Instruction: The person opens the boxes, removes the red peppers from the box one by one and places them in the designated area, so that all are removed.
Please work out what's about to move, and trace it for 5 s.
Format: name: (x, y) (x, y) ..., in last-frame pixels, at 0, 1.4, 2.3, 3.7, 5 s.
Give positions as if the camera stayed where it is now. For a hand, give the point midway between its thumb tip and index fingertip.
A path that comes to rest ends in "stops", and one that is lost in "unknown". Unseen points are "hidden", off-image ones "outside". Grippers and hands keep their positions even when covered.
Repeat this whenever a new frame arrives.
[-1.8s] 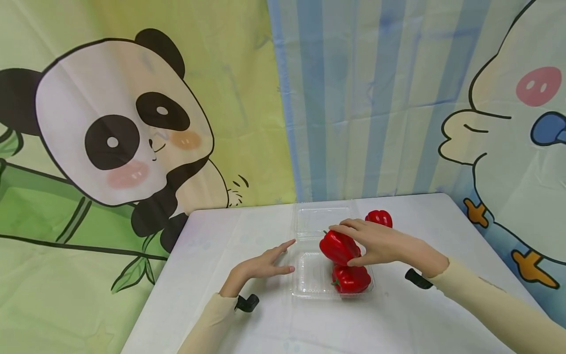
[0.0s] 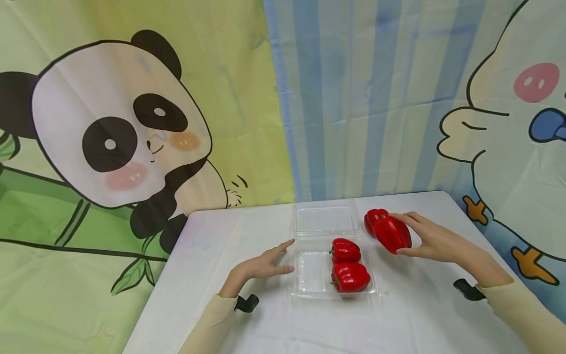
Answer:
red bell pepper: (393, 234) (404, 223) hidden hidden (404, 223)
right hand: (394, 237) (403, 224) unknown

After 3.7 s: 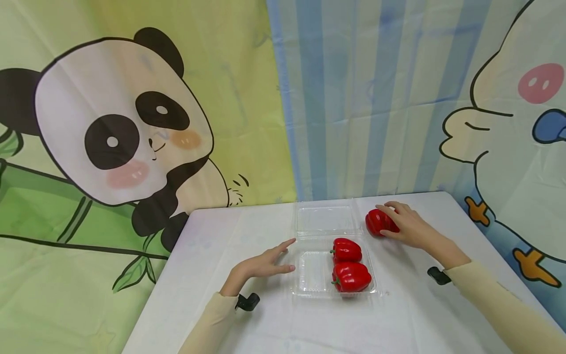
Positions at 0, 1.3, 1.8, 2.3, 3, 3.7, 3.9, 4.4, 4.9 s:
right hand: (380, 223) (355, 245) (349, 255) (346, 259) stops

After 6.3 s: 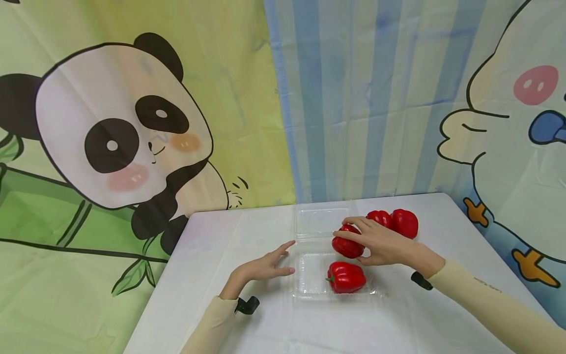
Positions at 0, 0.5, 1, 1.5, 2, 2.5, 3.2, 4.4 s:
red bell pepper: (348, 242) (353, 241) (361, 239) (374, 237) (385, 238) (385, 246) stops
right hand: (347, 253) (351, 251) (360, 249) (371, 245) (383, 244) (382, 251) stops

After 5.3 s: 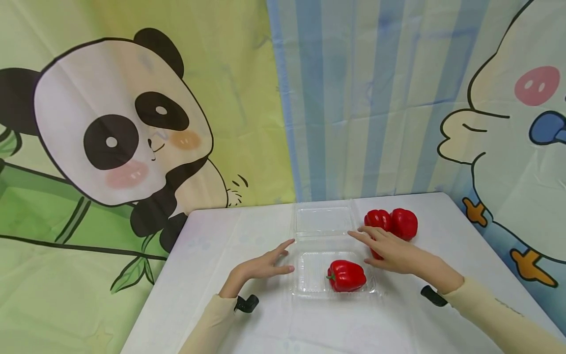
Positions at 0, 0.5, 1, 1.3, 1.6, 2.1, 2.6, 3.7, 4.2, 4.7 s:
red bell pepper: (347, 275) (347, 275) (347, 275) (344, 276) (343, 276) (343, 274) (343, 272) (350, 267) (357, 261) (364, 254)
right hand: (359, 252) (351, 269) (347, 276) (344, 278) (342, 280) (343, 278) (343, 276) (351, 271) (359, 266) (367, 261)

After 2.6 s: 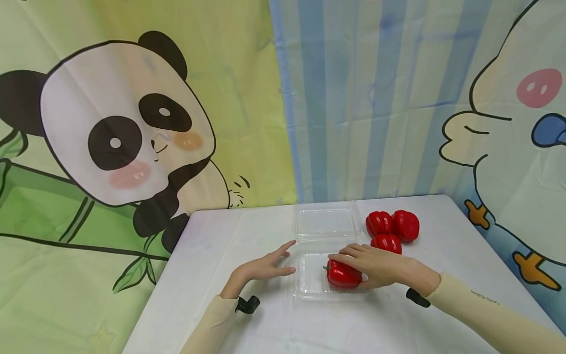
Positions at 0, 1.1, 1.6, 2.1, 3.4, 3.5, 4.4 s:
red bell pepper: (344, 273) (351, 268) (358, 262) (365, 255) (422, 253) (425, 254) (418, 254)
right hand: (345, 277) (352, 273) (360, 267) (369, 262) (425, 258) (426, 258) (418, 257)

